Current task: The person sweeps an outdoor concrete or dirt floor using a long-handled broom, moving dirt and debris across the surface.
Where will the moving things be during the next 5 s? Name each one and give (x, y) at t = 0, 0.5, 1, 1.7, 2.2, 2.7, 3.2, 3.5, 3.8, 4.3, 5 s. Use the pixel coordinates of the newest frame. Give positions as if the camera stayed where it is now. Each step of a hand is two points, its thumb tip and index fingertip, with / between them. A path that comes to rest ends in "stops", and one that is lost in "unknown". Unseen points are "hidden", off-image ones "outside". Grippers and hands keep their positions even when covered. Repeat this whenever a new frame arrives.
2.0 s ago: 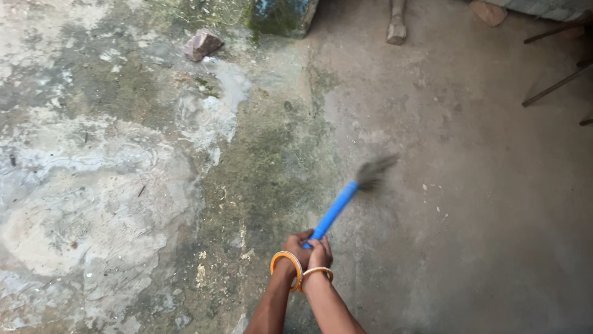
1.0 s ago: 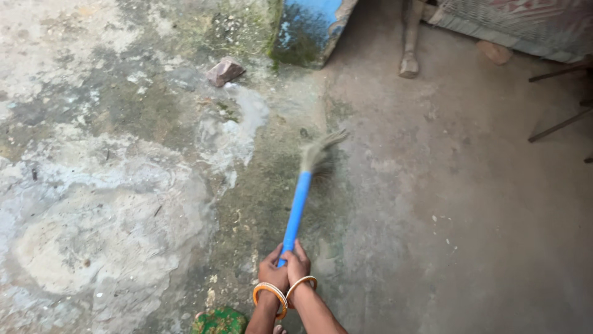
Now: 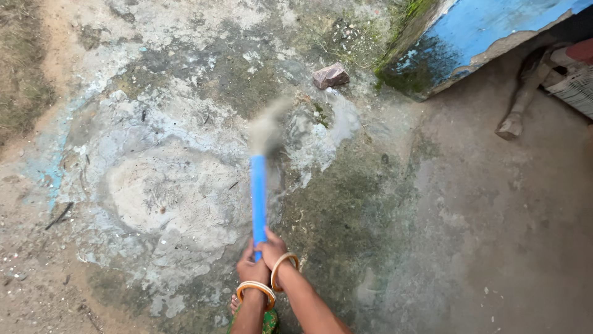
grass broom with blue handle: (258, 174) (297, 152) (219, 147) (331, 126) (334, 110) (265, 121) (352, 68) (291, 46) (347, 43) (255, 31) (304, 31)
left hand: (266, 247)/(253, 238) (284, 240)/(278, 225) (274, 205)/(251, 200) (335, 186)/(320, 177) (335, 193)/(320, 175) (308, 180)/(289, 172) (338, 132)/(328, 117) (332, 108)/(312, 100) (339, 109)/(329, 98) (319, 86)/(292, 84) (317, 87)/(299, 78)
right hand: (258, 248)/(265, 227) (277, 239)/(289, 220) (266, 210)/(260, 194) (325, 186)/(321, 177) (322, 191)/(330, 173) (299, 182)/(293, 167) (331, 130)/(338, 118) (325, 109)/(319, 100) (334, 109)/(339, 100) (311, 96)/(301, 89) (321, 82)/(318, 84)

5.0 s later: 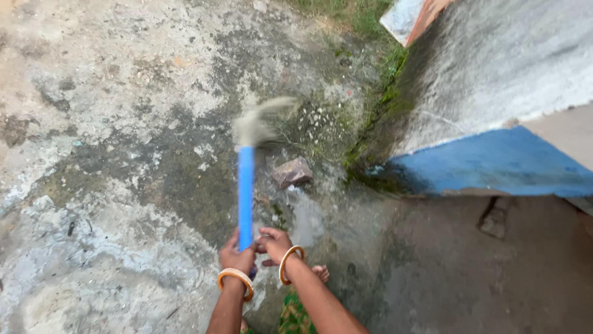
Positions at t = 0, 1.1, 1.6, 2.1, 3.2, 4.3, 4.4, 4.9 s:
grass broom with blue handle: (246, 167) (220, 123) (292, 93) (248, 94) (258, 92) (273, 100) (274, 99) (320, 97)
reddish-brown stone: (292, 173) (292, 173) (292, 173) (292, 173) (286, 167) (327, 154) stops
left hand: (253, 241)/(237, 222) (265, 186)/(239, 176) (286, 177)/(275, 160) (265, 175)/(248, 162) (258, 177)/(244, 172) (280, 181)/(266, 180) (282, 178)/(269, 180) (300, 192)/(294, 181)
right hand: (258, 236)/(259, 227) (308, 191)/(321, 180) (281, 173)/(283, 161) (278, 182)/(281, 159) (295, 173)/(279, 155) (286, 159)/(299, 143) (273, 159)/(290, 145) (280, 174)/(310, 163)

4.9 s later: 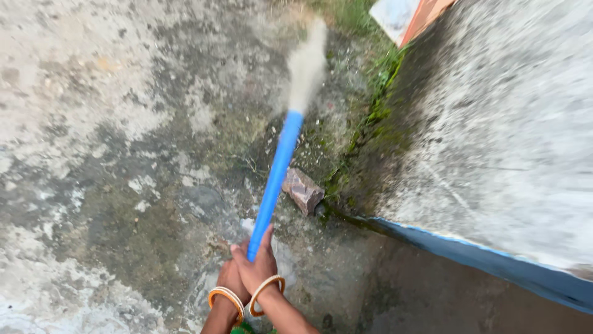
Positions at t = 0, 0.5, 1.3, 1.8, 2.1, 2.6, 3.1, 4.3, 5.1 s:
grass broom with blue handle: (285, 141) (139, 170) (206, 166) (189, 171) (174, 221) (125, 252) outside outside (54, 317)
left hand: (259, 264)/(253, 245) (186, 250)/(173, 242) (218, 241)/(209, 234) (201, 283)/(202, 276) (184, 314)/(191, 303) outside outside outside (173, 329)/(178, 333)
right hand: (232, 247)/(273, 224) (162, 283)/(192, 246) (173, 282)/(195, 251) (175, 333)/(212, 270) outside/(206, 304) outside outside outside/(137, 328) (172, 295)/(149, 276)

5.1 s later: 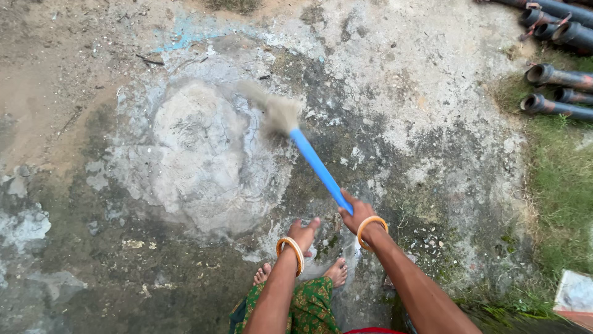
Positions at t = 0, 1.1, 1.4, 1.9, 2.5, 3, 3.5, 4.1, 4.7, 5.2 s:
grass broom with blue handle: (306, 148) (310, 157) (303, 220) (349, 157) (401, 168) (329, 202) (343, 121) (316, 109) (175, 158) (179, 166)
left hand: (318, 219)/(299, 219) (347, 222)/(326, 225) (348, 235)/(332, 233) (352, 234)/(329, 235) (362, 237)/(354, 250) (359, 227)/(354, 232) (334, 206)/(330, 214) (296, 194)/(283, 200) (239, 202)/(242, 203) (232, 194)/(229, 192)
right hand: (341, 210)/(343, 190) (366, 225)/(363, 199) (380, 266)/(368, 244) (400, 228)/(398, 206) (446, 235)/(445, 219) (397, 257)/(391, 237) (364, 200)/(372, 179) (332, 163)/(338, 145) (236, 218)/(237, 195) (243, 186)/(245, 184)

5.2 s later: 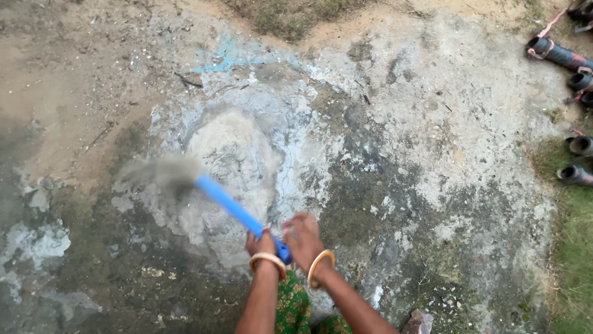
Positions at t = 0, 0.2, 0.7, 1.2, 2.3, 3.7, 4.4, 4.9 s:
grass broom with blue handle: (215, 192) (258, 146) (199, 207) (264, 172) (262, 145) (221, 197) (174, 152) (191, 147)
left hand: (266, 229)/(262, 226) (271, 212)/(262, 201) (244, 259)/(245, 250) (270, 219)/(286, 219) (288, 220)/(281, 213) (274, 229)/(259, 226) (207, 227)/(212, 222) (197, 204)/(219, 216)
right hand: (287, 232)/(288, 227) (282, 219)/(290, 205) (242, 280)/(244, 245) (279, 236)/(277, 216) (283, 231)/(287, 200) (264, 240)/(258, 225) (213, 241)/(213, 214) (216, 221)/(219, 205)

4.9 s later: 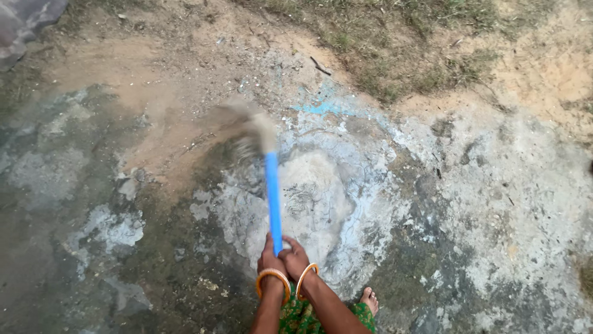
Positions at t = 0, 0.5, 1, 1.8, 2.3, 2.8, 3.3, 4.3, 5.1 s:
grass broom with blue handle: (272, 176) (207, 193) (254, 175) (241, 181) (194, 187) (283, 142) (222, 192) (269, 163) (266, 160)
left hand: (267, 236)/(281, 251) (241, 281)/(247, 282) (249, 246)/(266, 255) (252, 247)/(265, 256) (244, 262)/(245, 265) (263, 222)/(270, 232) (253, 252)/(259, 261) (253, 238)/(267, 252) (247, 232)/(263, 243)
right hand: (278, 256)/(280, 238) (241, 289)/(242, 262) (261, 258)/(265, 238) (258, 256)/(260, 237) (237, 263)/(240, 239) (269, 230)/(283, 209) (253, 256)/(252, 236) (260, 248)/(270, 227) (257, 247)/(269, 226)

